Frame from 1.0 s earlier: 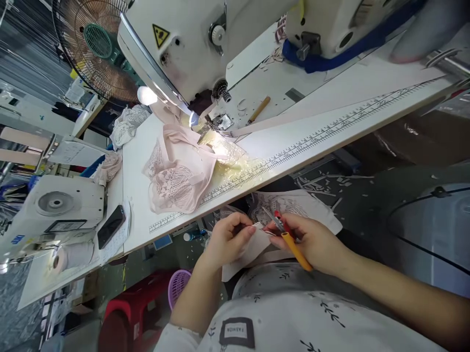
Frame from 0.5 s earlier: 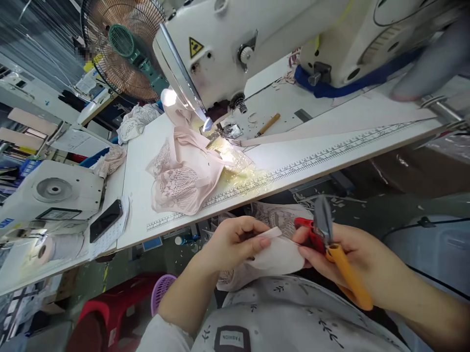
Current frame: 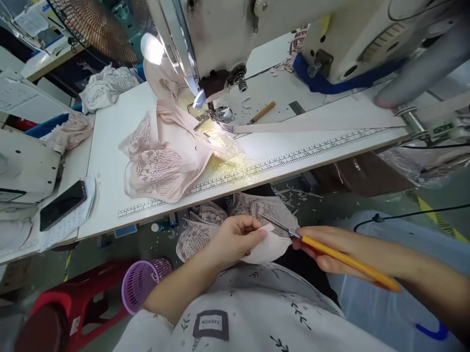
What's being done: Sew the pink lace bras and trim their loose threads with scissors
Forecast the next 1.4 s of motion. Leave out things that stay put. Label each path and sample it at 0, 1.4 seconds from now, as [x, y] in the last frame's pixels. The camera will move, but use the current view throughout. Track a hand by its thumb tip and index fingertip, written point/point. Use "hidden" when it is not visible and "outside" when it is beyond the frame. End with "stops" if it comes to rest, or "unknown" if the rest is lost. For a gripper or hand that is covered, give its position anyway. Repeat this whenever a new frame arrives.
right hand: [318, 259]/[306, 259] [282, 244]/[299, 245]

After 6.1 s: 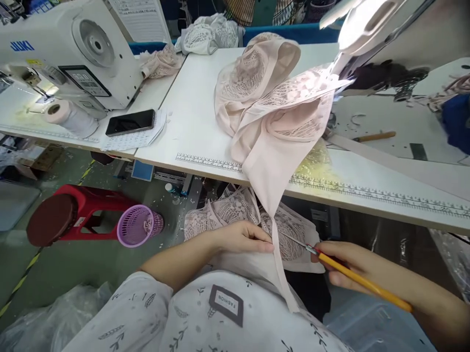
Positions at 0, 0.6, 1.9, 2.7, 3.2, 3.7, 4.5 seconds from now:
scissors with orange and red handles: [327, 258] [314, 250] [352, 264] [360, 258] [362, 259] [338, 257] [338, 257]
pink lace bra: [253, 262] [250, 260] [294, 240] [293, 239] [295, 242] [305, 248] [283, 246]
left hand: [277, 253]/[274, 257] [271, 255]/[268, 256] [292, 222]/[284, 207] [301, 226]/[289, 223] [290, 230]/[278, 226] [310, 245]/[300, 245] [300, 230]/[289, 230]
right hand: [326, 280]/[324, 273] [309, 271]/[323, 262] [328, 249]/[327, 256] [327, 252]/[326, 245] [332, 245]/[332, 247] [315, 245]/[320, 245] [310, 257]/[306, 240]

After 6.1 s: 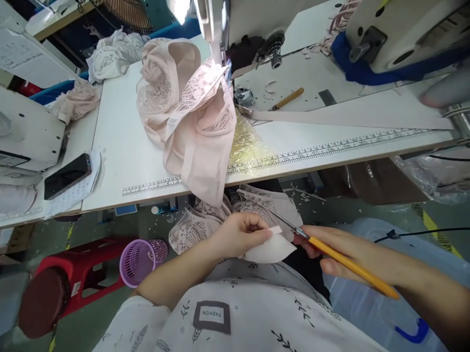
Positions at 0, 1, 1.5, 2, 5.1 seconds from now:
scissors with orange and red handles: hidden [321, 250] [322, 242] [326, 236] hidden
pink lace bra: [261, 246] [260, 243] [256, 237] [259, 233] [236, 245]
left hand: [277, 235]/[268, 239] [272, 228]/[263, 238] [275, 232]/[261, 231] [277, 226]/[260, 225] [190, 236]/[192, 229]

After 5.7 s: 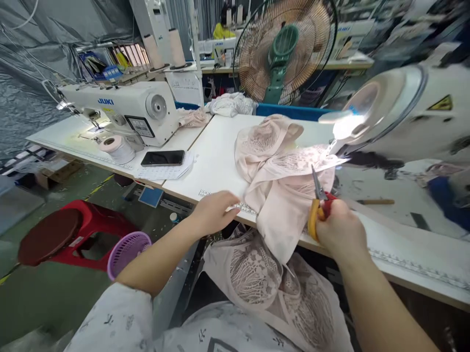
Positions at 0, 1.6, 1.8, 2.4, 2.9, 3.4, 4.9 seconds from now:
scissors with orange and red handles: [319, 202] [253, 239] [302, 239] [329, 276] [357, 313] [326, 286] [380, 338]
pink lace bra: [286, 191] [171, 210] [182, 220] [249, 268] [265, 284] [247, 278] [304, 295]
right hand: [313, 211]/[326, 213] [235, 242]/[240, 242] [279, 243]/[276, 238] unknown

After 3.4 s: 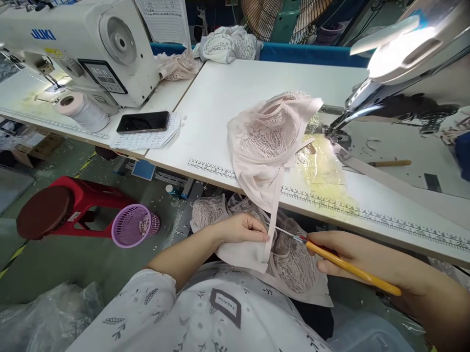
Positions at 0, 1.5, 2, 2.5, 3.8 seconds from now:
scissors with orange and red handles: [316, 248] [360, 289] [376, 296] [394, 305] [457, 336]
pink lace bra: [239, 244] [302, 258] [320, 262] [321, 273] [356, 282]
left hand: [273, 245]/[262, 246] [318, 239]/[306, 221] [322, 237]/[320, 229] [357, 269]/[338, 267] [425, 296]/[369, 283]
right hand: [310, 269]/[324, 264] [342, 271]/[342, 274] unknown

